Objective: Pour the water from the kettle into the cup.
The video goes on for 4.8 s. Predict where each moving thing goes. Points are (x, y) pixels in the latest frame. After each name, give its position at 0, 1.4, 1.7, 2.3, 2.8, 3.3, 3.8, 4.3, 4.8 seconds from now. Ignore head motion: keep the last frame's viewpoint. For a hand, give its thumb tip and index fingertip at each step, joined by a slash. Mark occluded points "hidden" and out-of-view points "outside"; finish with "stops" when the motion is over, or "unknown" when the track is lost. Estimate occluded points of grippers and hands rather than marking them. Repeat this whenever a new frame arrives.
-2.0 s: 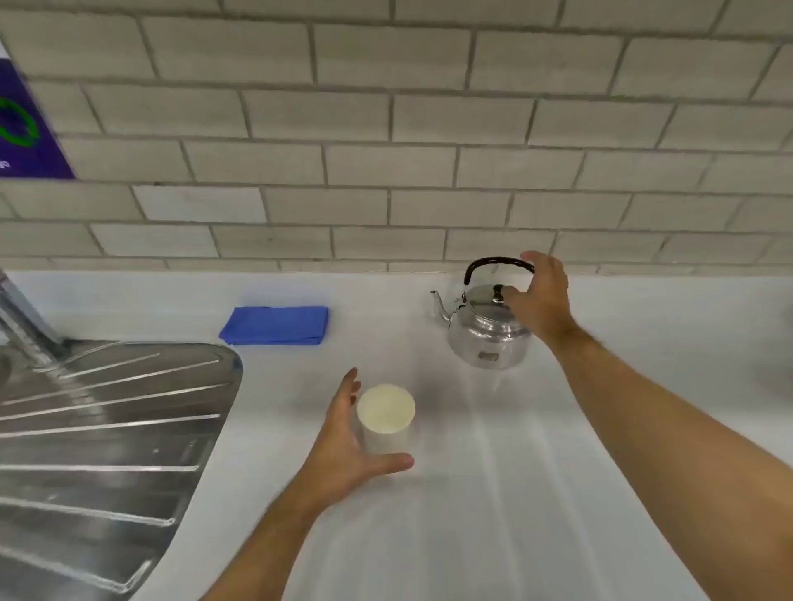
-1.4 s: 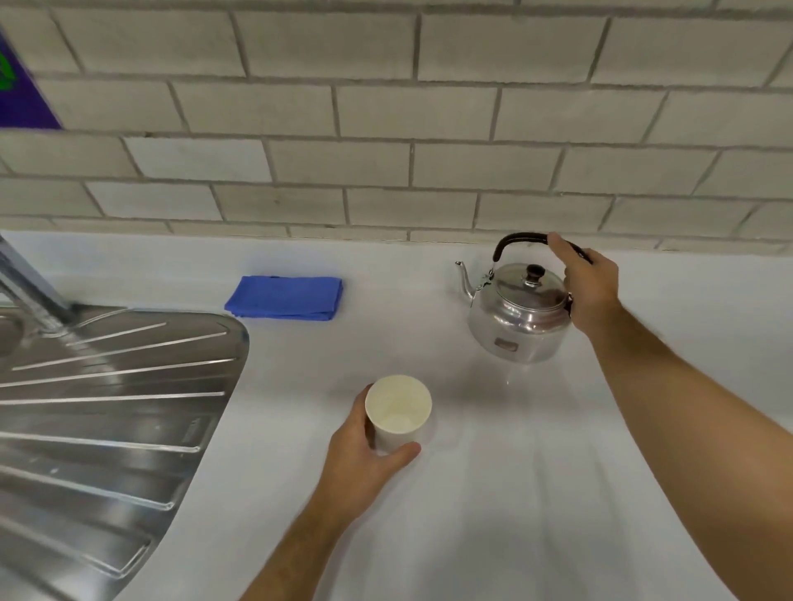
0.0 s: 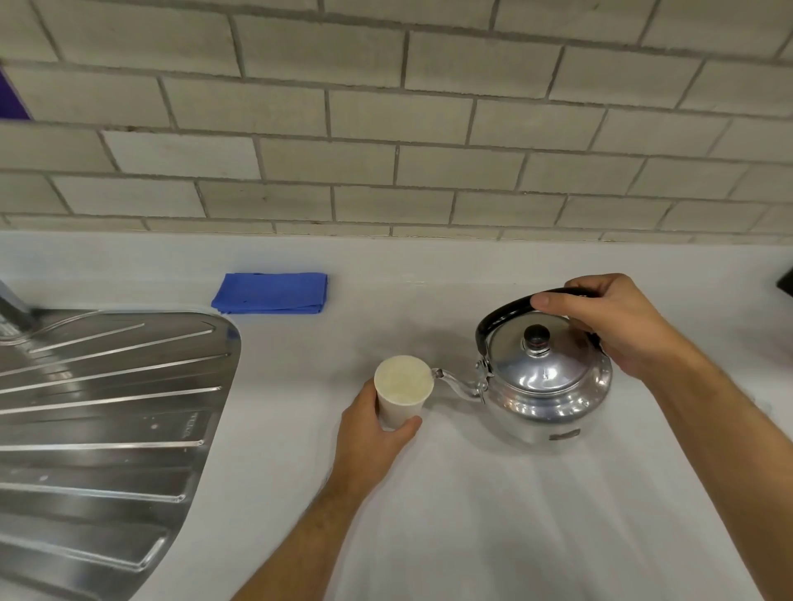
silver kettle with black handle: (545, 378) (566, 366) (567, 362) (568, 358) (563, 359) (541, 380) (520, 338) (501, 306) (500, 297)
right hand: (533, 306)/(554, 316) (541, 295)/(551, 299) (535, 289)/(560, 301) (528, 287)/(552, 298) (519, 292)/(549, 302) (530, 305)/(563, 319) (565, 248)/(588, 283) (544, 242)/(550, 262) (538, 224)/(547, 255)

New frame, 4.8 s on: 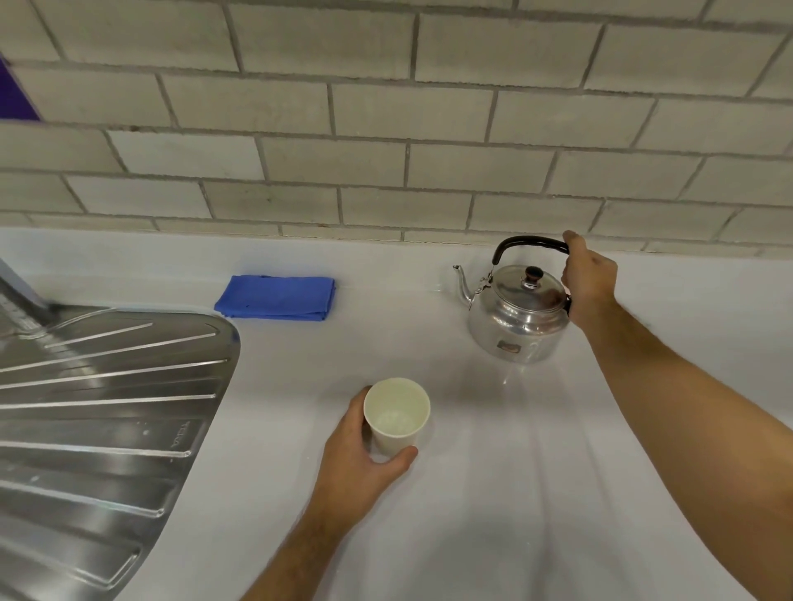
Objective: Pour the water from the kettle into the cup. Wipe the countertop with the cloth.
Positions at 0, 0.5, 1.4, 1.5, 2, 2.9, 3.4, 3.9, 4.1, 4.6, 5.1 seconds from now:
folded blue cloth: (276, 296) (276, 296) (277, 292) (279, 292) (282, 290) (283, 430) (295, 417) (283, 433) (283, 500) outside outside
left hand: (422, 456)/(391, 388) (320, 392)/(315, 358) (233, 297)/(225, 305) (235, 294)/(230, 301) (243, 291)/(253, 275) (231, 470)/(236, 439) (303, 417)/(330, 387) (301, 432)/(323, 395) (309, 498)/(331, 452) outside/(460, 533) (384, 562)/(394, 499)
right hand: (566, 233)/(574, 270) (481, 233)/(479, 223) (311, 298)/(326, 296) (314, 299)/(326, 296) (322, 290)/(334, 288) (423, 340)/(413, 321) (445, 449)/(449, 409) (446, 447)/(448, 407) (446, 451)/(446, 409) (518, 502)/(501, 463) (444, 559)/(467, 519)

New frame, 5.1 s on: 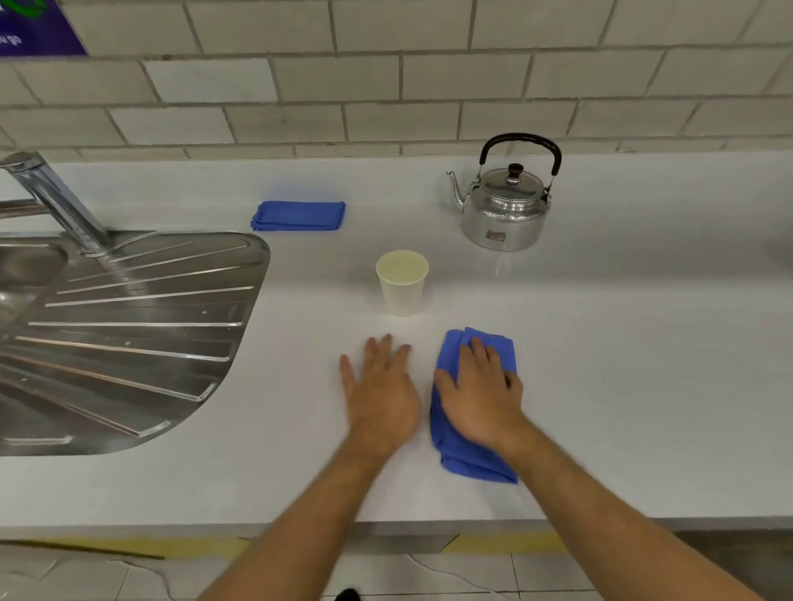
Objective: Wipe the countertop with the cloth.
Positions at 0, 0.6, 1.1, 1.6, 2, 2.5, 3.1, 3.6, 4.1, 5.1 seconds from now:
folded blue cloth: (475, 404) (474, 282) (497, 376) (478, 308) (549, 300) (580, 369) (413, 432) (261, 411) (274, 343) (292, 290)
left hand: (398, 375)/(404, 339) (326, 337)/(319, 301) (325, 338)/(319, 302) (324, 337)/(319, 302) (327, 339)/(321, 306) (327, 341)/(322, 308) (311, 332)/(305, 303) (237, 361)/(254, 341) (301, 333)/(283, 303) (316, 287)/(316, 260)
right hand: (444, 372)/(462, 355) (445, 273)/(457, 253) (473, 365)/(481, 332) (453, 298)/(464, 272) (529, 290)/(534, 268) (559, 362)/(557, 325) (372, 422)/(398, 378) (256, 378)/(240, 363) (460, 319)/(476, 294) (459, 311)/(476, 289)

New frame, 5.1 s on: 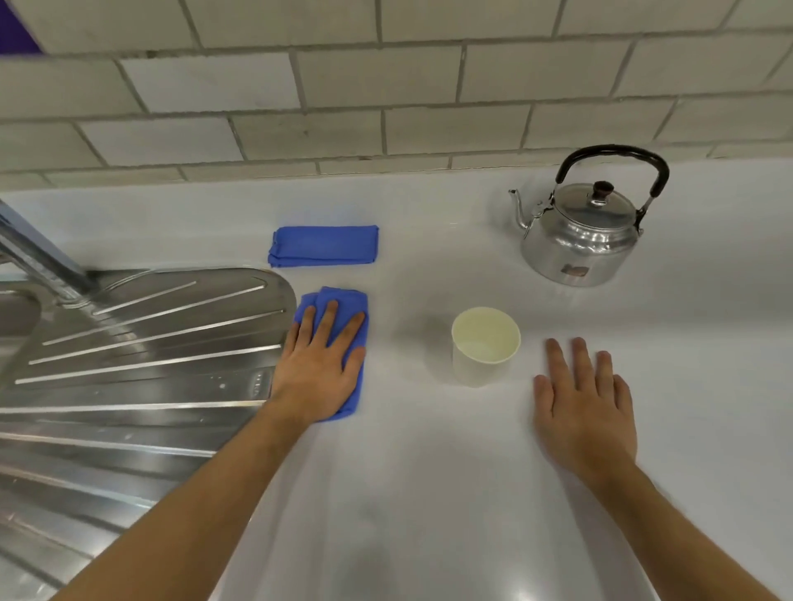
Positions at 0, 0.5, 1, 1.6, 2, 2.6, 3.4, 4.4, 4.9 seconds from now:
folded blue cloth: (328, 352) (463, 281) (407, 313) (420, 457) (520, 473) (530, 429) (478, 265) (502, 297) (565, 405)
left hand: (360, 348)/(355, 310) (484, 292)/(497, 264) (435, 315)/(436, 283) (464, 454)/(441, 394) (575, 469)/(561, 413) (393, 362)/(395, 325) (392, 345)/(387, 310) (393, 349)/(388, 312) (422, 408)/(405, 385)
right hand: (546, 378)/(558, 342) (544, 380)/(555, 346) (548, 381)/(557, 344) (564, 402)/(548, 373) (563, 422)/(534, 418) (499, 434)/(527, 386) (466, 270)/(463, 240) (487, 307)/(492, 270) (523, 409)/(552, 369)

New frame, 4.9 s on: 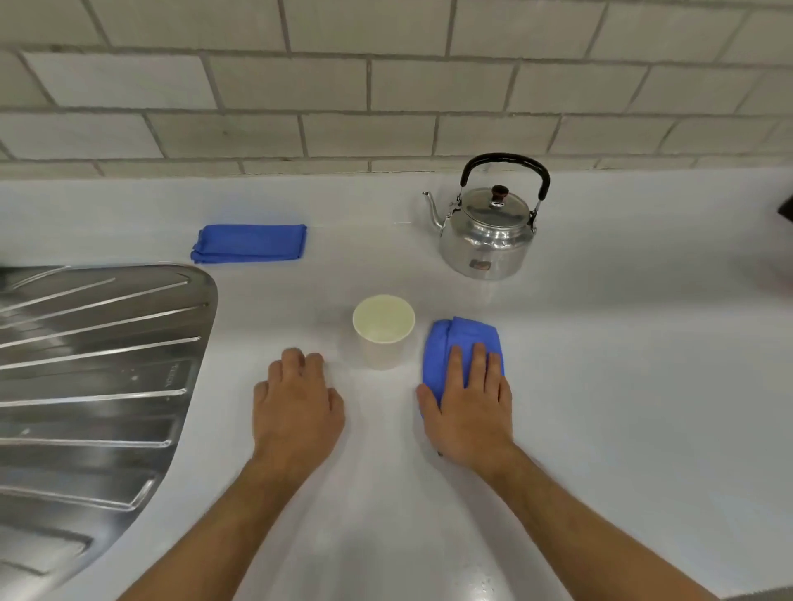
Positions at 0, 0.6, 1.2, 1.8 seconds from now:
folded blue cloth: (463, 382) (483, 385) (436, 226) (242, 233)
left hand: (330, 387)/(317, 368) (473, 398)/(465, 394) (415, 278)/(408, 266) (181, 237)/(190, 231)
right hand: (426, 386)/(455, 351) (474, 349)/(484, 342) (457, 194)/(434, 151) (295, 227)/(296, 204)

